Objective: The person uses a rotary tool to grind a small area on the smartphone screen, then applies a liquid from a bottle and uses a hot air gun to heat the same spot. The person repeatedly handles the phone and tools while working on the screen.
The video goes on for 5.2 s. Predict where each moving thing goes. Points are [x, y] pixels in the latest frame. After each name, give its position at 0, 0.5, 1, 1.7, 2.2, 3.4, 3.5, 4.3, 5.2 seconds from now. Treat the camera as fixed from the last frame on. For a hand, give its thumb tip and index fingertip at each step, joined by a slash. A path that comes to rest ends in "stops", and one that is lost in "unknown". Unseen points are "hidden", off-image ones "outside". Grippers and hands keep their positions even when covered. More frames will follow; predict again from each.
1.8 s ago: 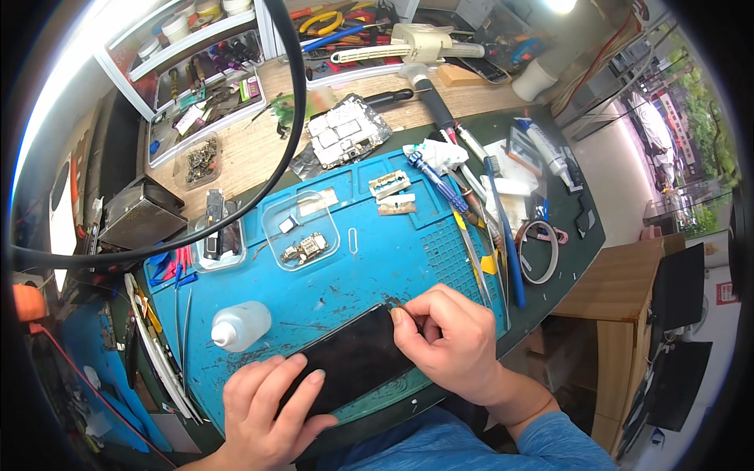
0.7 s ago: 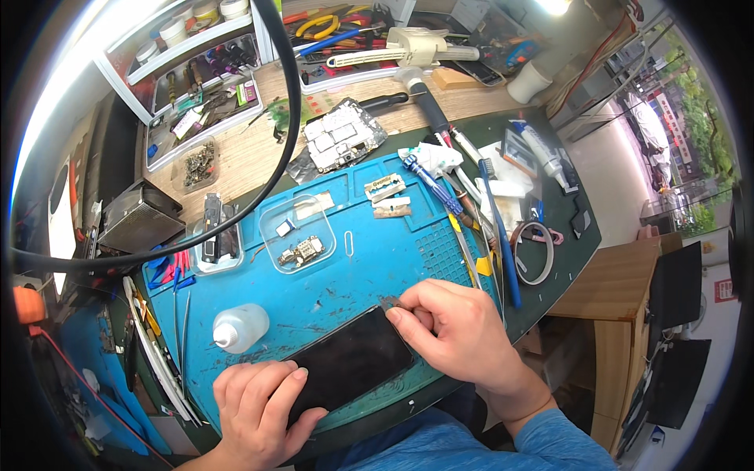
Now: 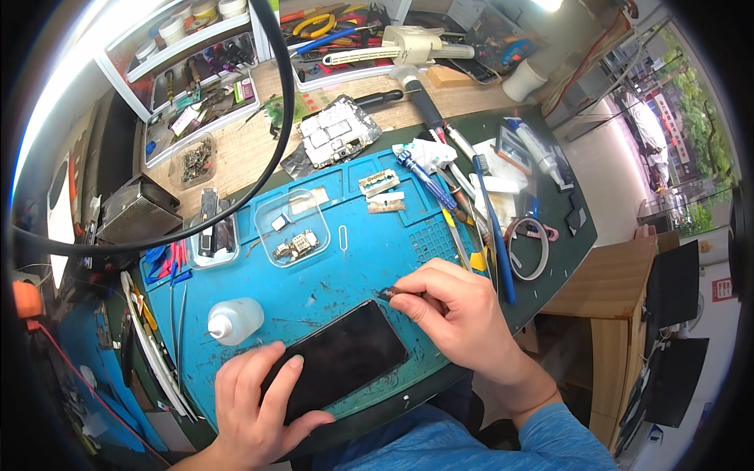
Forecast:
black smartphone screen: [332, 358] [336, 366] [336, 366] [347, 374] [346, 378] [350, 381] stops
razor blade: [388, 293] [385, 297] [383, 302] [385, 305] [377, 315] stops
left hand: [324, 410]/[291, 362] [344, 413]/[322, 360] [345, 421]/[292, 370] [347, 423]/[312, 384] [340, 424]/[302, 387] [342, 422]/[300, 391] [342, 421]/[300, 391] [338, 420]/[302, 393] [337, 417]/[301, 389]
right hand: [395, 303]/[399, 294] [392, 307]/[393, 294] [381, 308]/[393, 309] [380, 315]/[388, 310] [375, 324]/[386, 316] stops

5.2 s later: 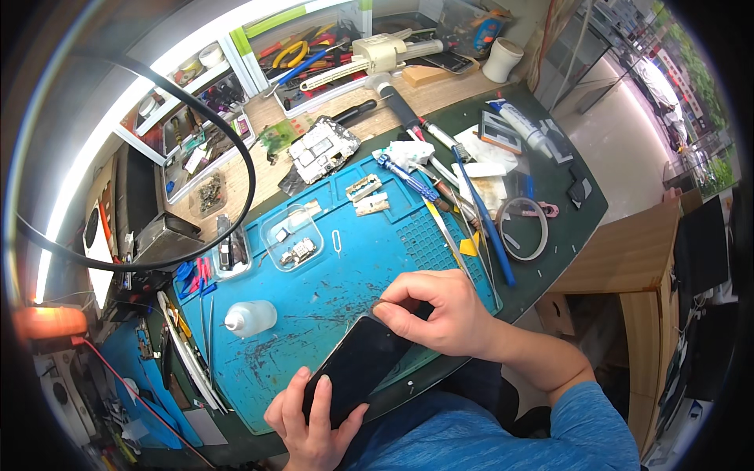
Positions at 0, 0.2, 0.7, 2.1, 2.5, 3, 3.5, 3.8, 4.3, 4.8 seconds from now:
razor blade: [376, 305] [375, 309] [378, 288] [375, 281] [358, 291] [356, 287] [355, 279] [369, 276] [370, 299] [372, 302]
black hot air gun: hidden hidden hidden hidden hidden hidden hidden [132, 330] [174, 326] [191, 320]
right hand: [377, 314]/[381, 311] [376, 317]/[381, 312] [382, 294]/[390, 291] [378, 286]/[385, 282] [357, 297]/[368, 296] [357, 295]/[367, 291] [359, 285]/[369, 282] [373, 283]/[381, 280] [376, 305]/[384, 301] [377, 307]/[388, 304]

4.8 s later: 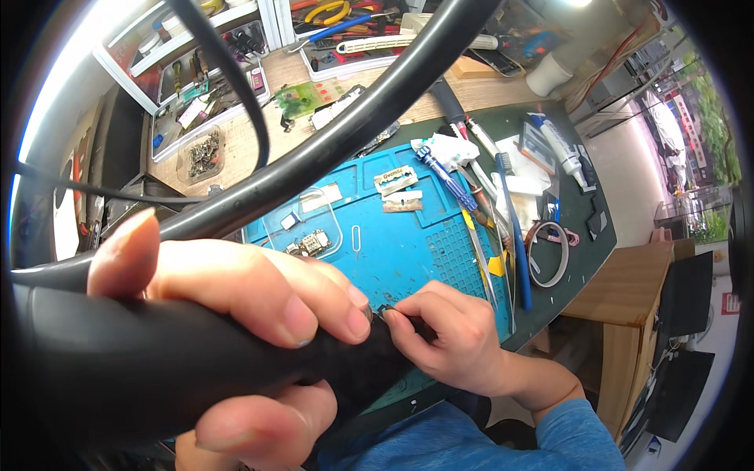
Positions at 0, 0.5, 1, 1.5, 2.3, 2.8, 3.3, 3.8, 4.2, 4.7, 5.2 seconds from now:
razor blade: [384, 311] [382, 312] [384, 311] [380, 315] [401, 304] [399, 304] [383, 308] [383, 311] [375, 313] [415, 279] [427, 271]
black hot air gun: [177, 359] [179, 369] [184, 361] [179, 362] [171, 338] [170, 321] [166, 284] [167, 268] [159, 256] [164, 240] [146, 339]
left hand: [161, 460]/[119, 191] outside/[111, 197] outside/[121, 192] outside/[129, 179] [138, 445]/[144, 155] [118, 409]/[138, 155] [120, 372]/[153, 152] [229, 411]/[209, 126] [197, 369]/[189, 129] [203, 360]/[189, 128] [79, 399]/[146, 121]
right hand: [388, 318]/[402, 316] [387, 319]/[399, 316] [389, 317]/[401, 317] [385, 322]/[399, 321] [392, 312]/[393, 293] [394, 313]/[394, 296] [394, 314]/[393, 301] [392, 317]/[388, 306] [393, 324]/[384, 315] [423, 292]/[424, 277] [492, 279]/[505, 244]

